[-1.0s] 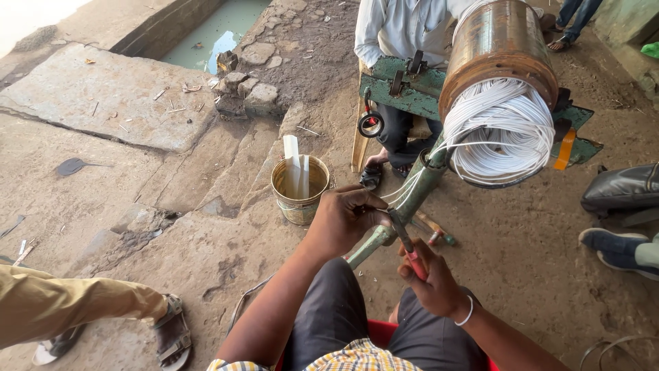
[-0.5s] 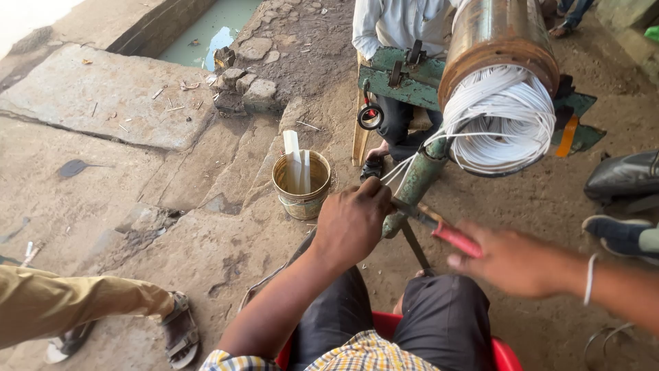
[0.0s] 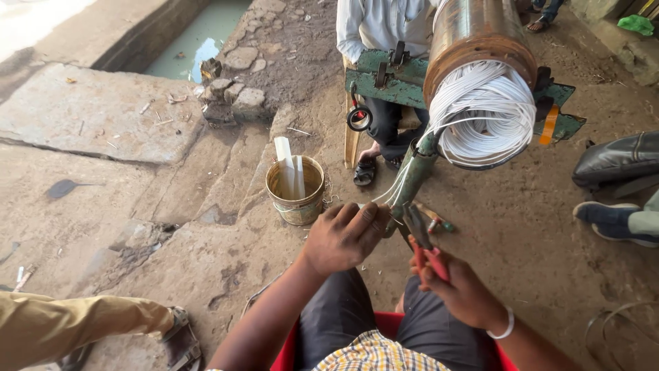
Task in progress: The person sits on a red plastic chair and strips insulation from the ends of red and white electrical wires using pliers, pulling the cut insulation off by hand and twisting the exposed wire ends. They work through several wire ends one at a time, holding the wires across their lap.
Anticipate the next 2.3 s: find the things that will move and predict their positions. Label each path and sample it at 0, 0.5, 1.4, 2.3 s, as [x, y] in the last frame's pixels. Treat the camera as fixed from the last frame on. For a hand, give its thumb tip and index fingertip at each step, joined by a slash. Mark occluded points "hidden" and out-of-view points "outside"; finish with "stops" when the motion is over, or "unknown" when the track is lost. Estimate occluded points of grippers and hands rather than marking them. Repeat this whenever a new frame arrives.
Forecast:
red-handled pliers: [425, 246] [402, 239] [426, 231] [414, 238]
bunch of white wire leads: [393, 190] [404, 187] [390, 178] [412, 193]
left hand: [378, 225]/[385, 205] [372, 205]/[374, 213] [369, 226]/[376, 203] [377, 210]/[382, 224]
right hand: [422, 270]/[411, 249] [399, 266]/[391, 237] [439, 264]/[434, 230] [410, 262]/[410, 230]

